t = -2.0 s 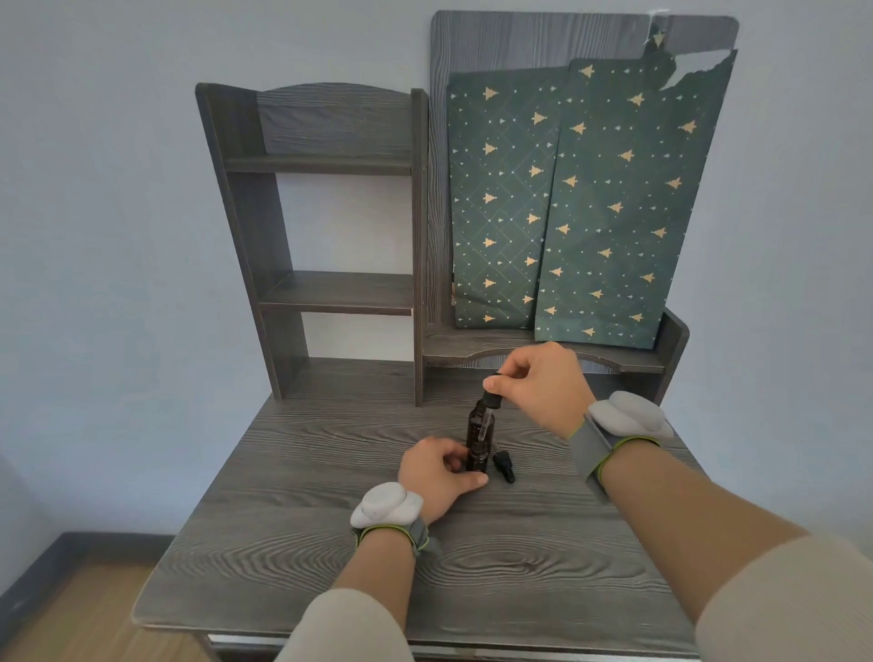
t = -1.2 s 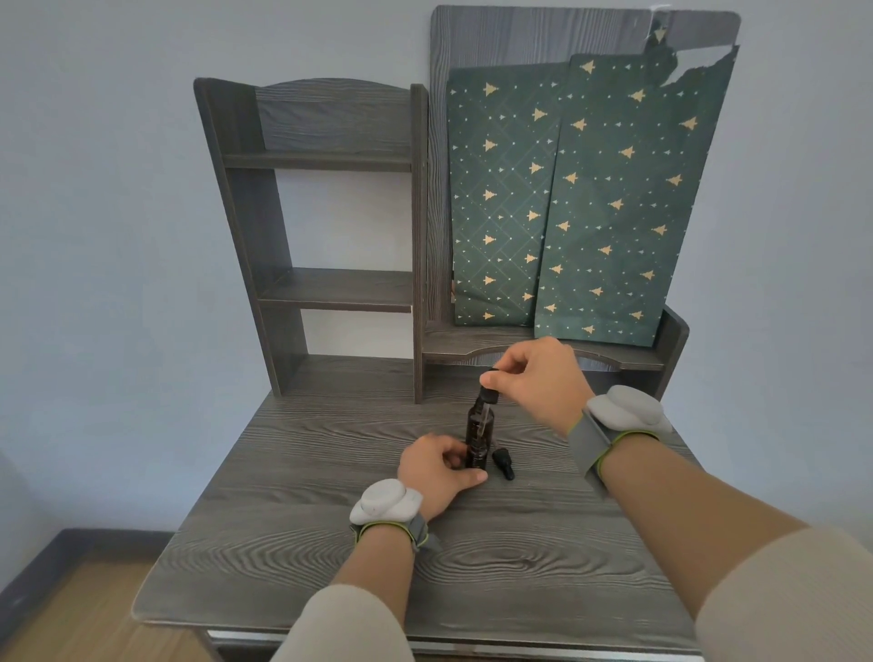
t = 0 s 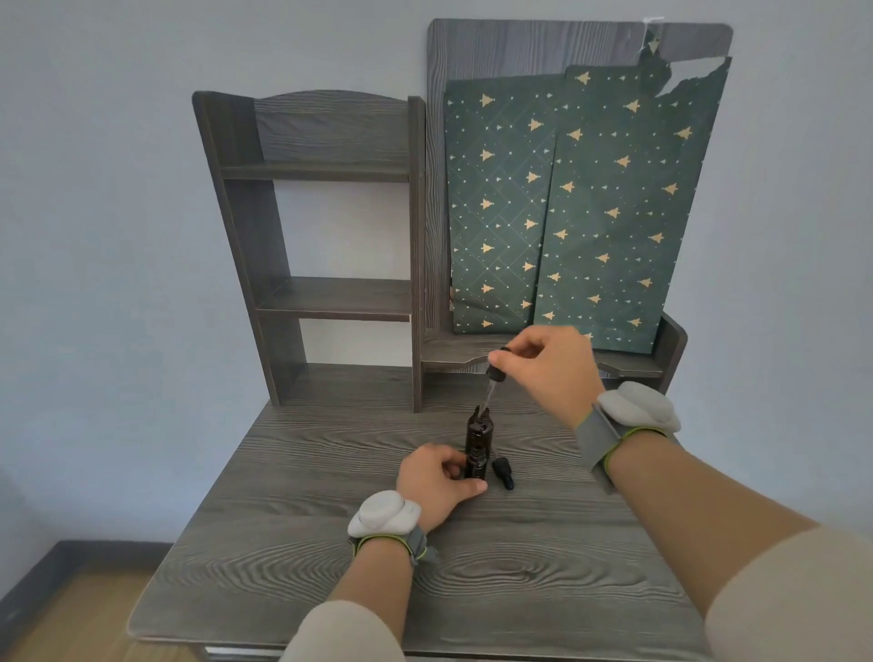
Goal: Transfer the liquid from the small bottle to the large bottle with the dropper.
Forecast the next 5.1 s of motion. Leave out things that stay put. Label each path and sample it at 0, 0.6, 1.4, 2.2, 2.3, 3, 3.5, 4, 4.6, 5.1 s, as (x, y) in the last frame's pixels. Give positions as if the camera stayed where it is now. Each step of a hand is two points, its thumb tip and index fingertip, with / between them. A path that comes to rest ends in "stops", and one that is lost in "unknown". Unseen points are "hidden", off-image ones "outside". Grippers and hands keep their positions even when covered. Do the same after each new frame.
large black dropper cap: (498, 369) (485, 391) (482, 405) (481, 404) (481, 403) (491, 377) (502, 370) (498, 389) stops
right hand: (490, 349)/(501, 357) (475, 380)/(485, 383) (475, 393)/(482, 399) (471, 395)/(479, 395) (472, 394)/(479, 395) (483, 362)/(491, 367) (497, 349)/(504, 356) (491, 371)/(498, 379) stops

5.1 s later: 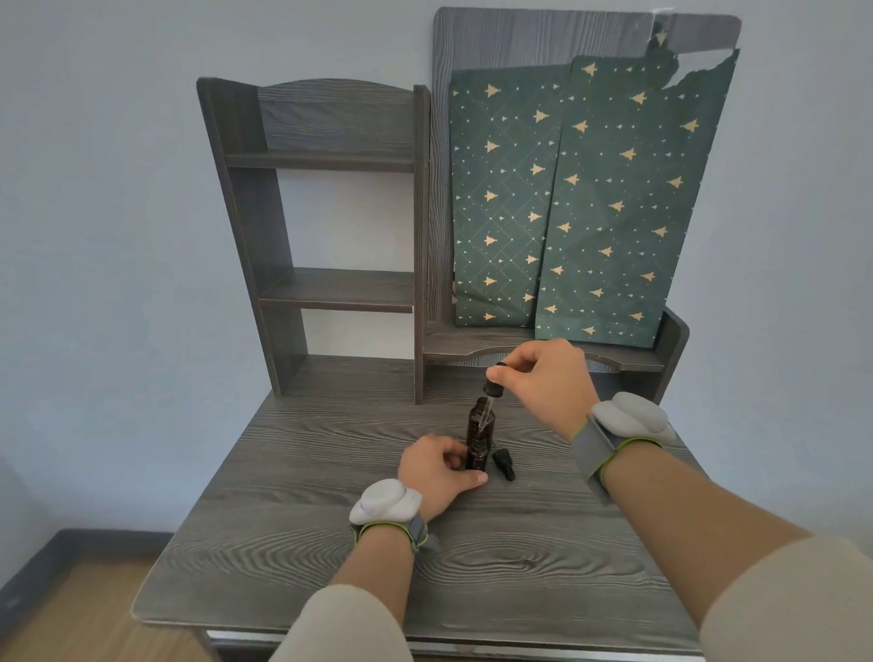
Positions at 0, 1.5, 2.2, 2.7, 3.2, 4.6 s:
right hand: (488, 362)/(497, 370) (480, 370)/(493, 376) (481, 371)/(494, 377) (479, 373)/(492, 376) (487, 359)/(497, 368) (510, 377)/(504, 382)

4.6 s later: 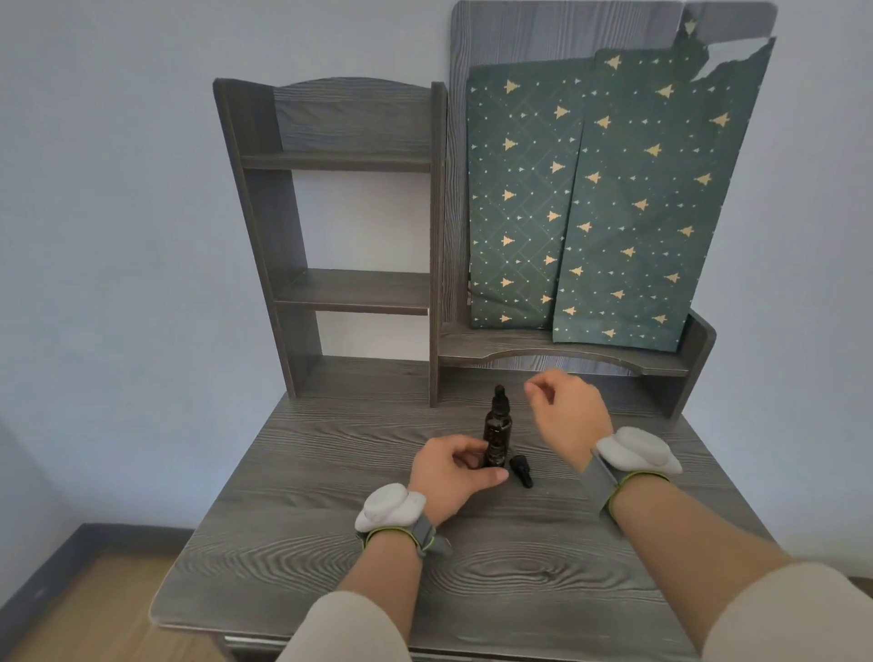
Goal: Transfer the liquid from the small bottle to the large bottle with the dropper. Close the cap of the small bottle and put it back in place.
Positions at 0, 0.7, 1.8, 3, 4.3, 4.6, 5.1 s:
small amber glass bottle: (494, 455) (475, 443) outside (543, 21) (482, 406) (494, 414) (500, 409)
small black dropper cap: (521, 470) (523, 465) (523, 462) (522, 462) (557, 393) (556, 354) (530, 366)
left hand: (509, 470)/(495, 446) (488, 458)/(483, 441) outside outside/(598, 16) (486, 409)/(485, 392) (497, 418)/(493, 401) (510, 418)/(508, 397)
right hand: (527, 383)/(521, 388) (511, 468)/(533, 458) (512, 453)/(530, 442) (510, 441)/(529, 426) (547, 396)/(553, 389) (550, 357)/(551, 354) (526, 378)/(520, 369)

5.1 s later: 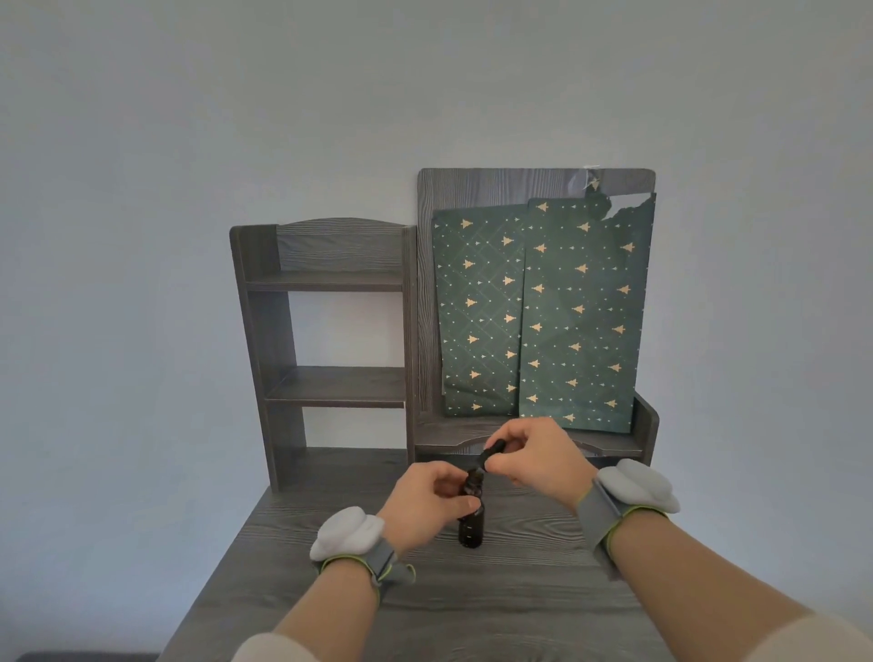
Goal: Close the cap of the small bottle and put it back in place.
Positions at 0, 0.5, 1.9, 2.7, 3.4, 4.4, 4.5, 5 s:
small amber glass bottle: (469, 494) (472, 496) (477, 493) (479, 488) (485, 493) (495, 479) (499, 475) (505, 472)
small black dropper cap: (491, 453) (482, 469) (482, 466) (485, 462) (489, 460) (497, 438) (502, 434) (517, 442)
left hand: (478, 502)/(476, 482) (482, 504)/(482, 484) (485, 499)/(484, 482) (486, 495)/(484, 479) (492, 503)/(487, 477) (507, 478)/(512, 478) (514, 477)/(512, 473) (529, 484)/(516, 476)
right hand: (489, 464)/(483, 455) (484, 474)/(471, 463) (479, 465)/(469, 458) (472, 464)/(476, 459) (472, 465)/(479, 459) (474, 442)/(511, 449) (480, 439)/(520, 447) (494, 442)/(535, 457)

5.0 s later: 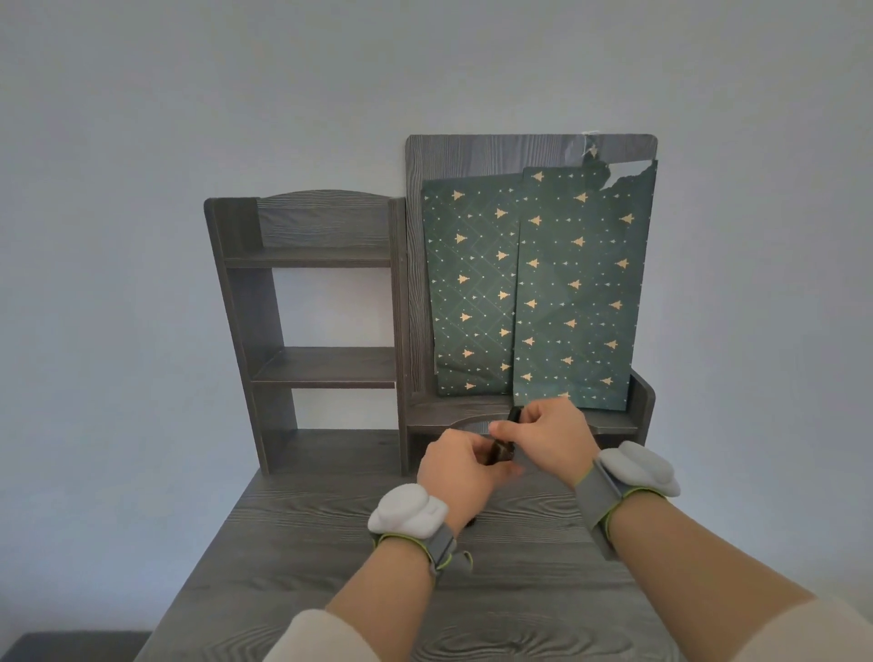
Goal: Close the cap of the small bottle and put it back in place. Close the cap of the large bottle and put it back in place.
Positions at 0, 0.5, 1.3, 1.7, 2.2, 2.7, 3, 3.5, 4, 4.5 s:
small amber glass bottle: (499, 452) (556, 477) (558, 467) stops
large amber glass bottle: (471, 520) (471, 520) (465, 491) (465, 492) (465, 497) (470, 484) (466, 486) (461, 490) stops
large black dropper cap: hidden (463, 467) (463, 469) (464, 469) (462, 468) (476, 441) (484, 442) (492, 449) (499, 458) (497, 458)
small black dropper cap: (511, 422) (569, 452) (559, 438) stops
left hand: (523, 464)/(511, 456) (472, 519)/(446, 479) (482, 526)/(467, 500) (483, 524)/(468, 499) (484, 522)/(473, 503) (489, 506)/(477, 483) (486, 501)/(473, 476) (483, 503)/(470, 471) (490, 504)/(476, 472) (490, 506)/(463, 481)
right hand: (488, 422)/(530, 437) (553, 453)/(571, 462) (552, 449)/(557, 448) (548, 451)/(557, 443) (570, 456)/(581, 455) (473, 439)/(470, 409) (484, 446)/(466, 431) (485, 452)/(488, 452) (477, 437)/(499, 447) (477, 450)/(485, 446)

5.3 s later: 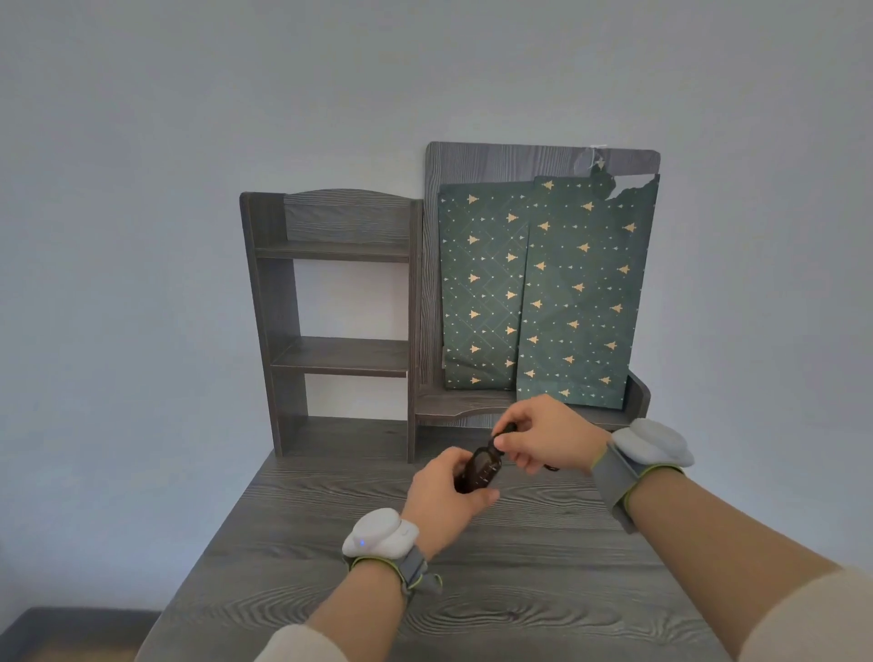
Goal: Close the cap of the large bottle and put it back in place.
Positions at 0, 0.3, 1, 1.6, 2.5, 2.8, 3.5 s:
large amber glass bottle: (480, 470) (484, 470) (497, 481) (498, 469) (485, 469) (480, 447) (473, 446)
large black dropper cap: (502, 440) (497, 436) (500, 433) (505, 425) (491, 441) (481, 422) (475, 422)
left hand: (500, 487)/(483, 463) (502, 491)/(497, 476) (523, 491)/(511, 495) (507, 482)/(511, 469) (491, 475)/(488, 453) (485, 455)/(480, 435) (474, 453)/(466, 429)
right hand: (493, 436)/(494, 439) (479, 426)/(503, 444) (477, 432)/(518, 442) (485, 422)/(509, 441) (477, 438)/(478, 441) (503, 424)/(489, 438) (495, 431)/(478, 437)

